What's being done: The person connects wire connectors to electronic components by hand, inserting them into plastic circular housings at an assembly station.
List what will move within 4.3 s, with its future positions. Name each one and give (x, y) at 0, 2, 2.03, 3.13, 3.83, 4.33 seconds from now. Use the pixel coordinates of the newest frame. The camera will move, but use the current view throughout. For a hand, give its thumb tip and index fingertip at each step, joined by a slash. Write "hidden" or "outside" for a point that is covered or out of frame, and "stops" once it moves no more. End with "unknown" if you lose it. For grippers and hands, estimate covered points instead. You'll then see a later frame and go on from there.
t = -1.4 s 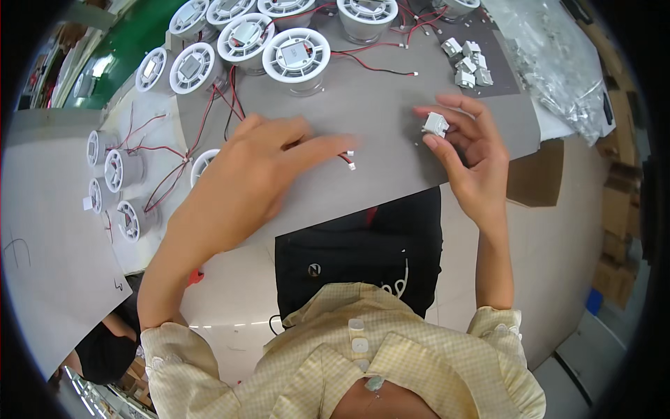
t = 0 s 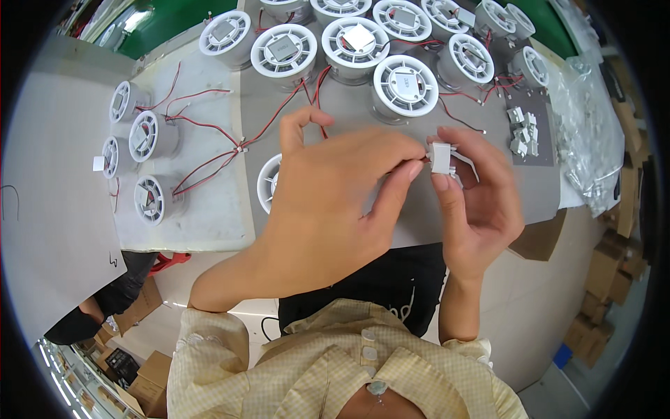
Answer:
white round housing with wires: (276, 184) hidden hidden (342, 200) (312, 198) outside
small white square connector: (441, 158) (394, 187) (390, 188) (375, 212) (344, 262) outside
left hand: (407, 171)/(408, 161) (337, 188)/(341, 175) (342, 194)/(347, 177) (351, 241)/(350, 157) (329, 229)/(321, 133) outside
right hand: (433, 173)/(454, 134) (408, 197)/(396, 169) (404, 198)/(391, 169) (380, 210)/(383, 176) (392, 240)/(427, 169) (582, 166)/(607, 136)

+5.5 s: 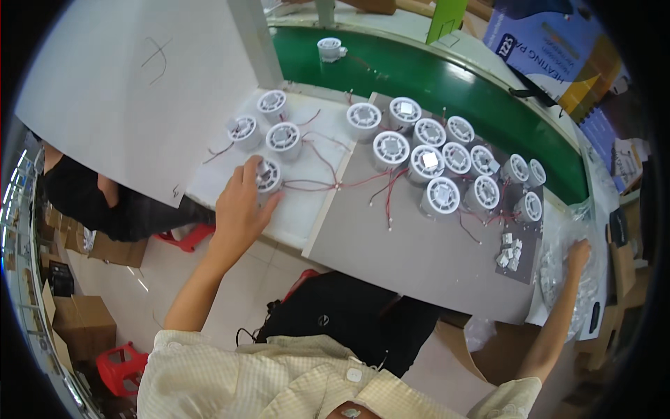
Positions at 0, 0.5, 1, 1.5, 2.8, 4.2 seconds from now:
white round housing with wires: (266, 176) (343, 263) (378, 222) (372, 225) (372, 225) (371, 238)
small white square connector: hidden (590, 252) (487, 276) (459, 267) (467, 262) (421, 279)
left hand: (276, 196)/(258, 158) (348, 268)/(331, 225) (381, 248)/(403, 243) (434, 259)/(442, 259) (453, 257)/(449, 257) (363, 266)/(389, 222)
right hand: (576, 243)/(583, 239) (586, 248)/(589, 243) (489, 280)/(492, 267) (459, 277)/(466, 257) (459, 269)/(473, 248) (423, 291)/(428, 271)

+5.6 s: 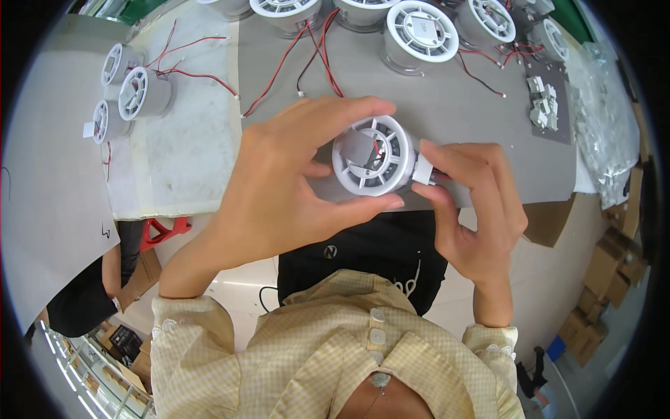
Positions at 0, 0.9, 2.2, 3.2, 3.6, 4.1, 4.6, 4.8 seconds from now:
white round housing with wires: (374, 155) (366, 173) outside hidden hidden outside stops
small white square connector: (423, 170) (477, 171) outside hidden hidden hidden hidden hidden
white round housing with wires: (143, 93) (143, 93) (143, 93) (124, 128) (305, 136) (296, 124) (288, 113) (288, 113)
small white square connector: hidden hidden hidden hidden hidden (585, 154) (530, 149) (496, 140)
left hand: (375, 196)/(389, 105) (381, 212)/(400, 23) unknown
right hand: (420, 179)/(425, 149) (461, 183)/(501, 123) (609, 127)/(619, 99) (597, 91)/(600, 81) (607, 92)/(607, 80) (594, 180)/(590, 121) (541, 171)/(528, 121) (494, 160)/(497, 138)

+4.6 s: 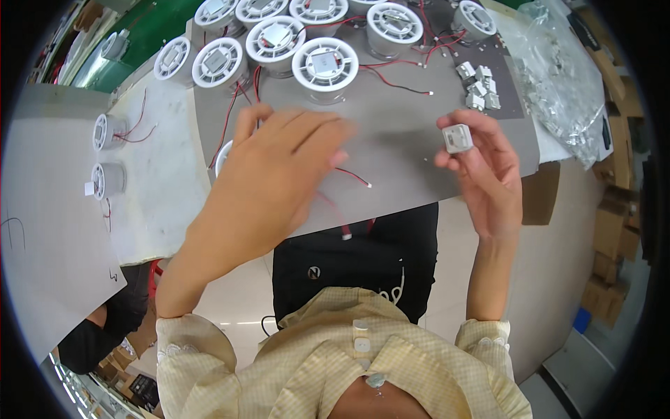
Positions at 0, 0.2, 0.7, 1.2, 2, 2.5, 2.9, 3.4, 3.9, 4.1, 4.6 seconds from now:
white round housing with wires: (228, 160) (228, 160) (228, 160) (228, 160) (228, 160) (228, 160) (228, 160) (250, 166) (273, 172) (270, 171) (291, 163)
small white square connector: (457, 138) (434, 140) (430, 148) (425, 147) (426, 141) (408, 143) (392, 142) (361, 151) (336, 162) (332, 169) (336, 171)
left hand: (313, 159)/(349, 132) (289, 185)/(332, 154) (327, 169)/(361, 149) (342, 142)/(372, 120) (358, 144)/(366, 125) (357, 158)/(366, 137) (339, 160)/(359, 132) (318, 157)/(317, 147) (288, 201)/(282, 146) (293, 204)/(277, 139) (304, 189)/(318, 158)
right hand: (474, 156)/(452, 112) (436, 159)/(433, 137) (429, 156)/(424, 132) (418, 165)/(437, 117) (413, 156)/(441, 115) (400, 161)/(415, 120) (388, 161)/(401, 117) (384, 159)/(369, 128) (353, 171)/(337, 148) (347, 175)/(331, 154) (346, 182)/(337, 157)

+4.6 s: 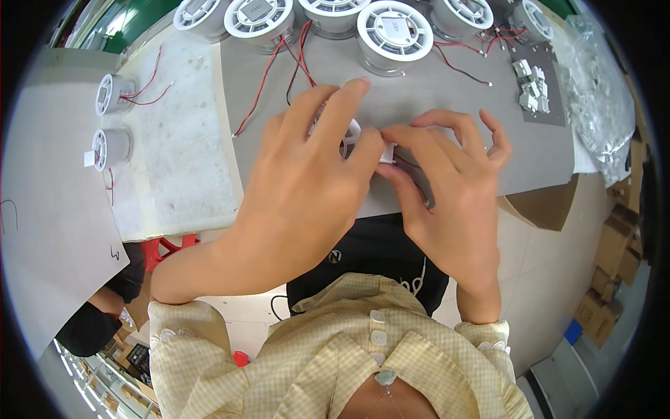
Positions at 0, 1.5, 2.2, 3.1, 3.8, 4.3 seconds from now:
white round housing with wires: (339, 138) (346, 166) (345, 159) outside hidden hidden
small white square connector: (386, 153) (395, 174) (392, 162) hidden hidden hidden
white round housing with wires: (110, 149) (110, 149) (110, 149) (110, 149) (110, 149) (116, 161)
left hand: (346, 169)/(370, 136) (355, 196)/(374, 124) (357, 191)/(371, 122) outside (104, 65)/(74, 56) (130, 167)/(97, 148)
right hand: (394, 166)/(391, 137) (392, 179)/(397, 149) (388, 168)/(395, 142) (600, 95)/(610, 74) (564, 127)/(570, 111) (568, 142)/(576, 117)

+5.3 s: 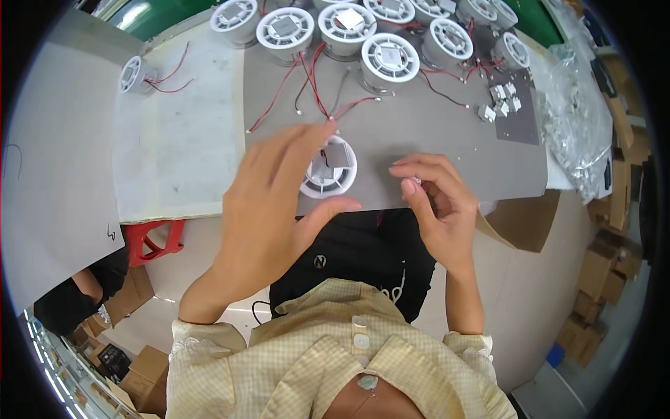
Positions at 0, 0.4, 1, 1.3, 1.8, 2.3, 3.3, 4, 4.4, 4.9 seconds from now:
white round housing with wires: (328, 167) (324, 171) (316, 175) (311, 175) (294, 142) (243, 137) (243, 137) (243, 137) (243, 137) hidden
small white square connector: (415, 182) (371, 169) (409, 159) (427, 154) (457, 148) (452, 146) (434, 138) (399, 130) (400, 138) (392, 156)
left hand: (337, 202)/(324, 122) (339, 204)/(310, 109) (343, 209)/(305, 92) (334, 207)/(311, 93) (321, 178)/(348, 125) (331, 146)/(359, 138) (394, 147)/(388, 141) (355, 126)/(368, 114) (353, 153)/(360, 146) (363, 158)/(356, 143)
right hand: (407, 183)/(396, 170) (356, 180)/(346, 153) (344, 186)/(313, 170) (350, 185)/(327, 160) (448, 167)/(459, 119) (465, 158)/(457, 121) (429, 154)/(440, 114) (396, 146)/(403, 115) (403, 147)/(395, 119) (401, 160)/(384, 131)

